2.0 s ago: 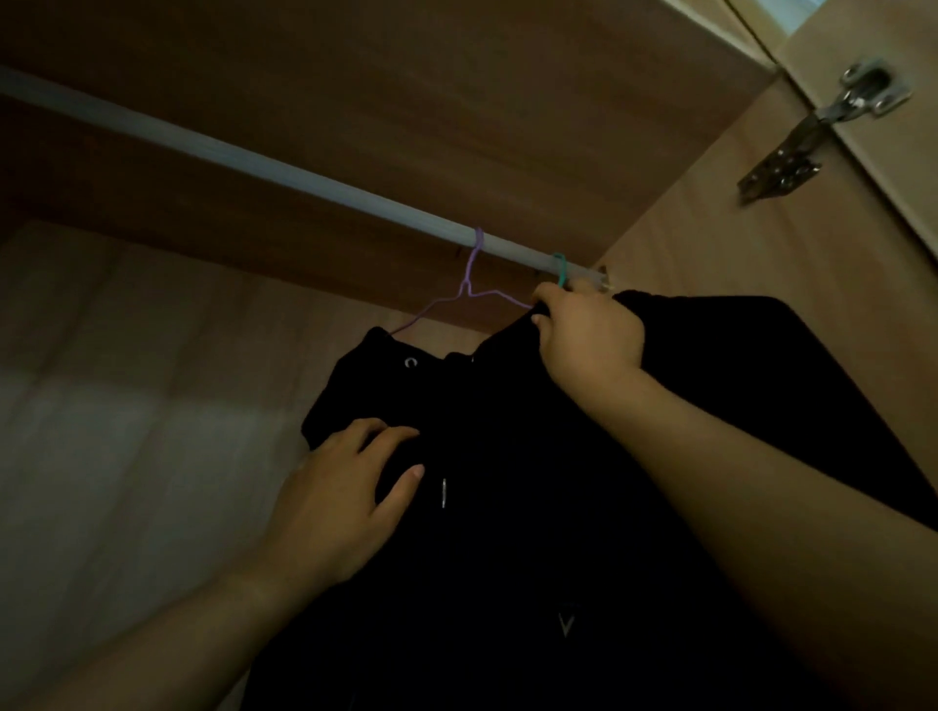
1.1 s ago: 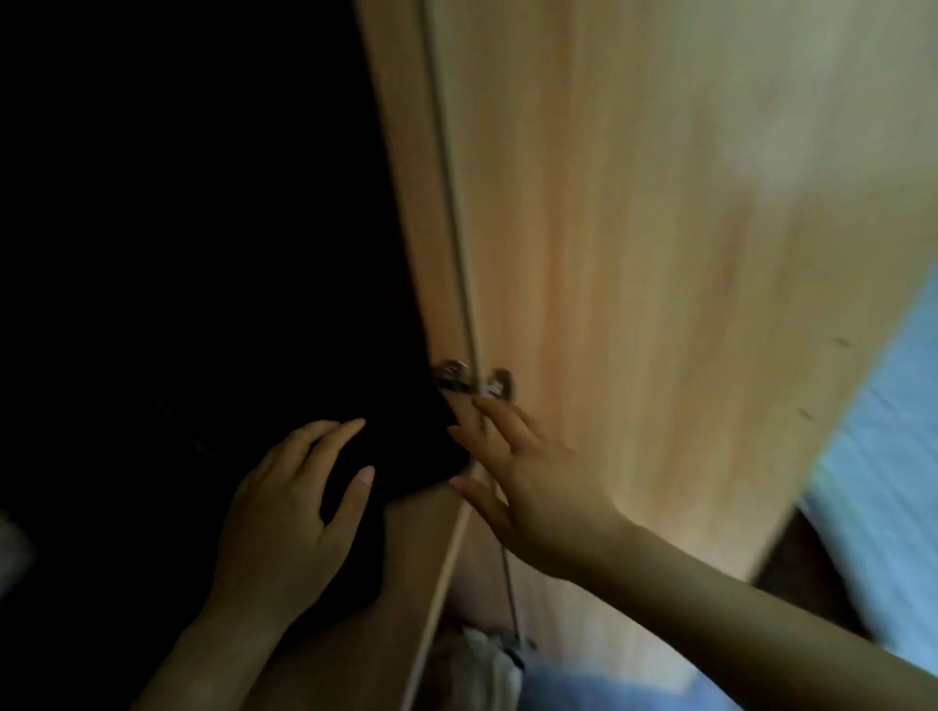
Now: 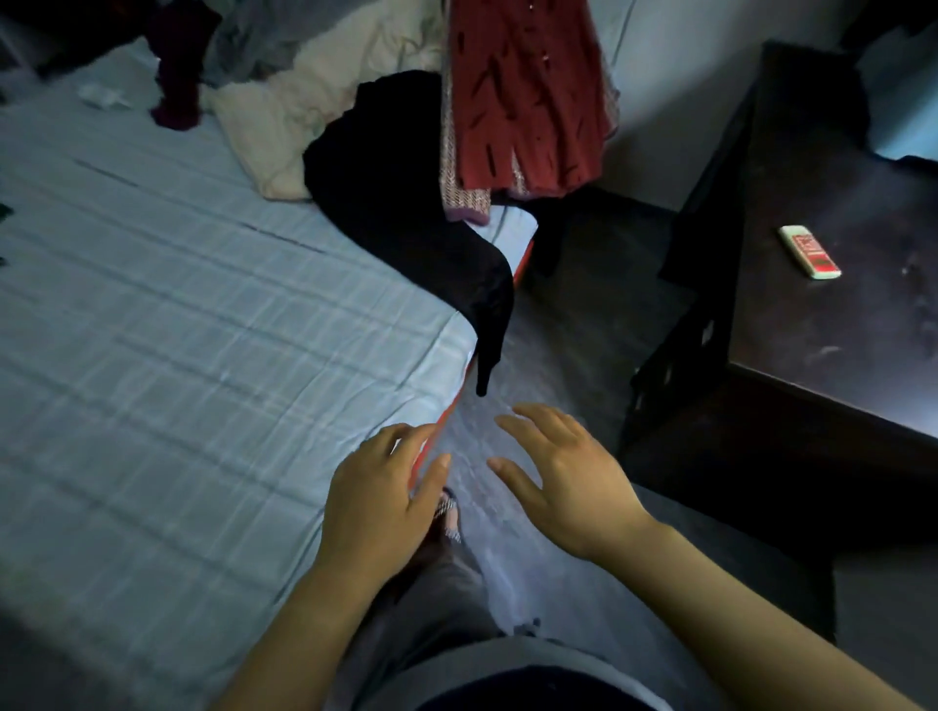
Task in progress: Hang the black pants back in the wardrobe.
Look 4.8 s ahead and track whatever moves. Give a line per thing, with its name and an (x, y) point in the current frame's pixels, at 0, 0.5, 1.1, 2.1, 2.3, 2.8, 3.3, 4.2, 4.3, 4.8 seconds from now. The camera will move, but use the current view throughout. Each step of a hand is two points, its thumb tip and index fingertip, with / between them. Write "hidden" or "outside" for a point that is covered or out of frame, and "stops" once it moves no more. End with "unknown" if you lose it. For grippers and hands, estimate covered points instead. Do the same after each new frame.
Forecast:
black pants on orange hanger: (396, 198) (396, 198) (396, 198) (390, 174) (389, 168) (396, 154) (405, 237) outside outside hidden
left hand: (444, 452)/(436, 433) (384, 129)/(381, 143) (357, 88)/(346, 116) (326, 95)/(325, 109) (324, 79)/(330, 95) (317, 43)/(311, 59) (284, 158)/(271, 170) unknown
right hand: (492, 459)/(498, 422) (429, 128)/(433, 134) (389, 81)/(380, 78) (367, 53)/(360, 55) (368, 49)/(361, 51) (360, 25)/(349, 19) (306, 78)/(289, 81) unknown

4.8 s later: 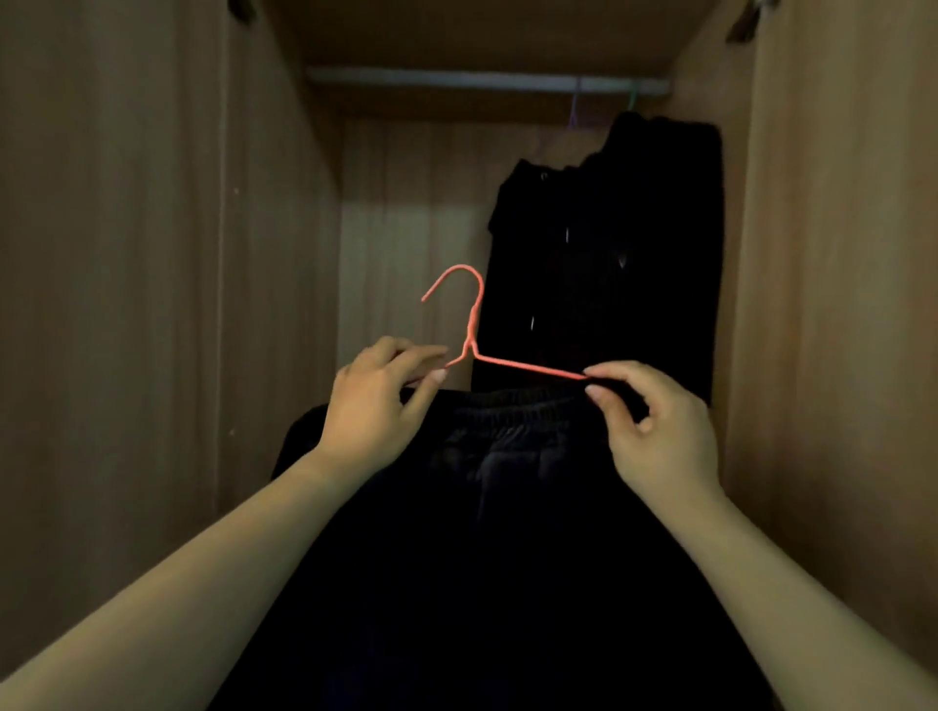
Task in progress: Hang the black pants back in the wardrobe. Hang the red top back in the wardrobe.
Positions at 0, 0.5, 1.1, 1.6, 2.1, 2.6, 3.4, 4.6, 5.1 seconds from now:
black pants on orange hanger: (491, 586) (504, 322) (542, 226) (520, 255) stops
left hand: (439, 372)/(442, 356) (466, 243)/(473, 220) (514, 171)/(511, 150) (514, 225)/(524, 202) (531, 423)/(554, 412) outside unknown
right hand: (591, 388)/(582, 373) (579, 172)/(578, 169) (599, 91)/(596, 92) (555, 171)/(562, 148) (555, 450)/(571, 432) outside unknown

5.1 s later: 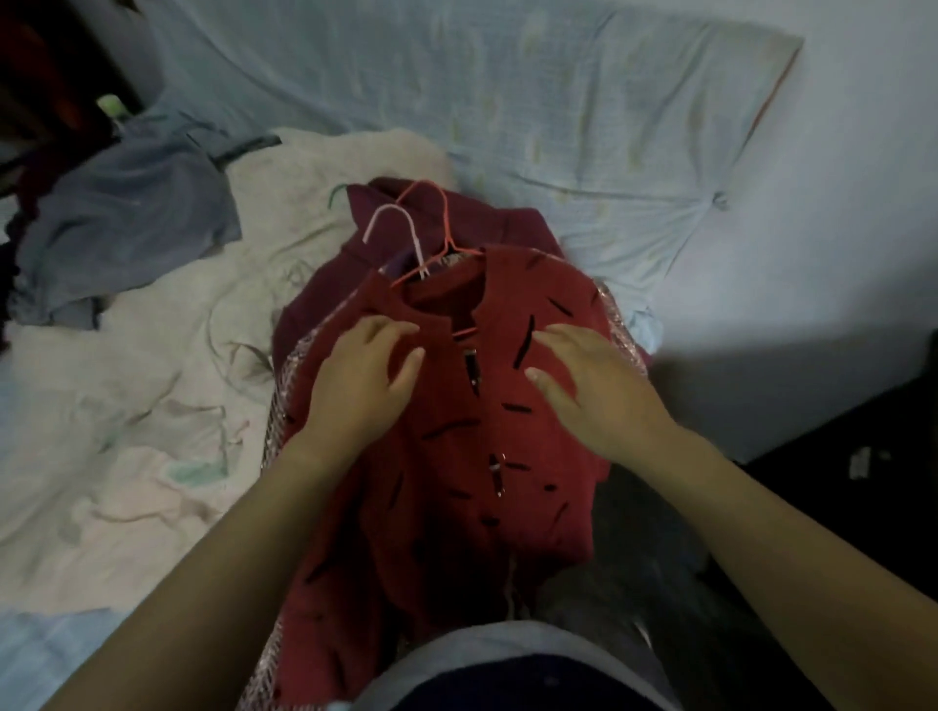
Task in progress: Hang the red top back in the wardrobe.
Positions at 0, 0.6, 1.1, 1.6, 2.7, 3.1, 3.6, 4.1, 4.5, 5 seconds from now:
red top with black dashes: (462, 440) (477, 430) (498, 443) (500, 625) hidden hidden hidden hidden hidden hidden
left hand: (419, 348)/(413, 331) (413, 279)/(399, 294) (423, 302)/(414, 320) outside unknown
right hand: (530, 372)/(537, 337) (502, 268)/(494, 253) (502, 275)/(489, 272) (453, 575)/(424, 556) unknown

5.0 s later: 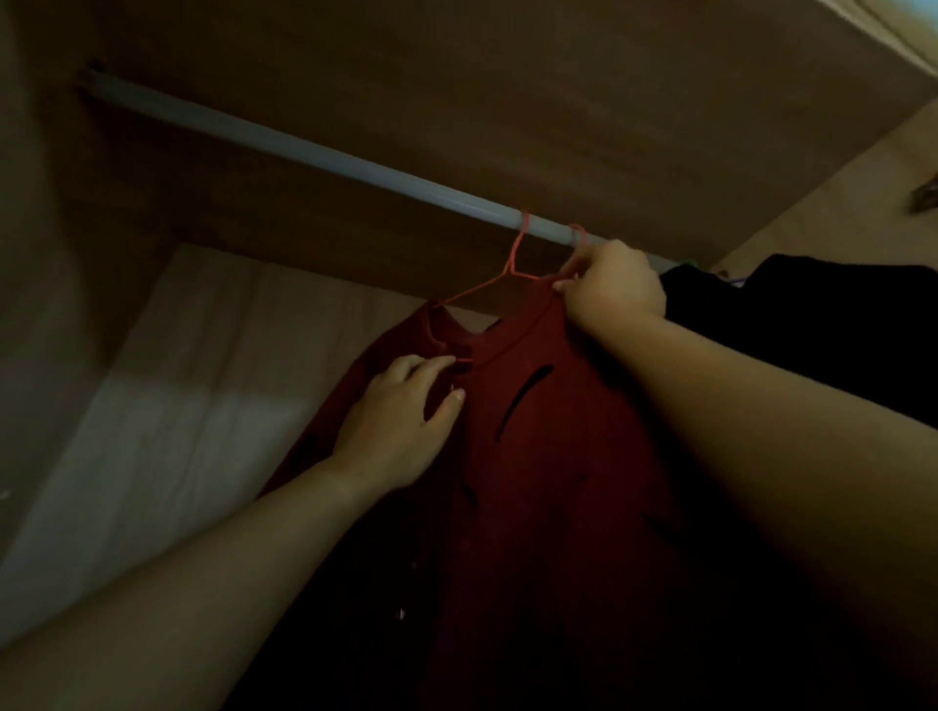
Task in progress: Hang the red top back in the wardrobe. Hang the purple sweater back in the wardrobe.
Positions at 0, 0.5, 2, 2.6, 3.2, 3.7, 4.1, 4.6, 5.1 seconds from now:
red top with black dashes: (498, 528) (543, 662) stops
left hand: (461, 388)/(453, 351) (509, 662)/(503, 556) unknown
right hand: (561, 278)/(560, 274) (606, 640)/(611, 560) unknown

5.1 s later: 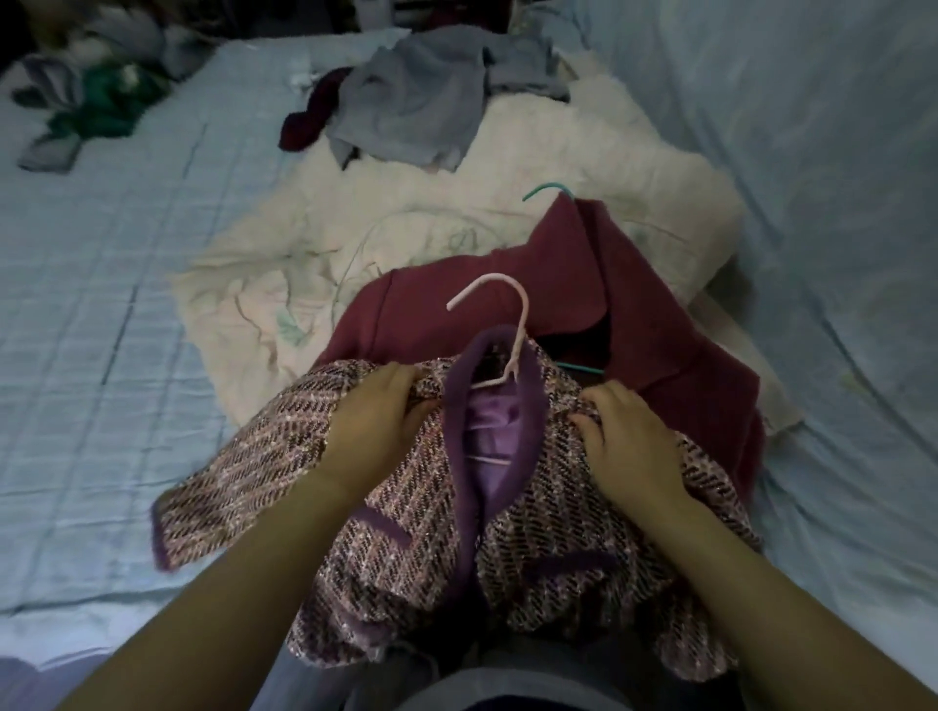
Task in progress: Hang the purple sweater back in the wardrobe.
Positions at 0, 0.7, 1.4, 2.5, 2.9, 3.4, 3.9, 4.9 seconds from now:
purple-trimmed tweed sweater: (476, 520) (325, 611) outside outside outside hidden hidden hidden
left hand: (432, 404)/(416, 385) outside outside unknown
right hand: (575, 411)/(583, 405) (184, 653)/(219, 611) outside unknown

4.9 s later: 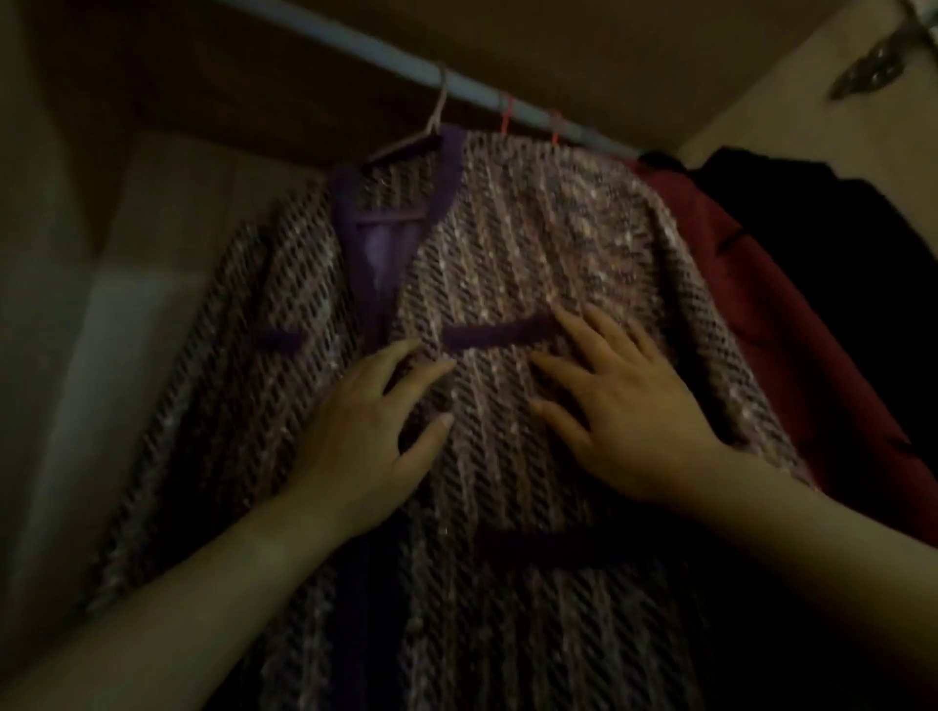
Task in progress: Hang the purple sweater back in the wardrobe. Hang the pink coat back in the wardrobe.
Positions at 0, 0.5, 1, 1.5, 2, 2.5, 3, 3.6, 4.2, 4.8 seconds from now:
left hand: (450, 412)/(448, 361) outside unknown
right hand: (530, 395)/(531, 349) outside unknown

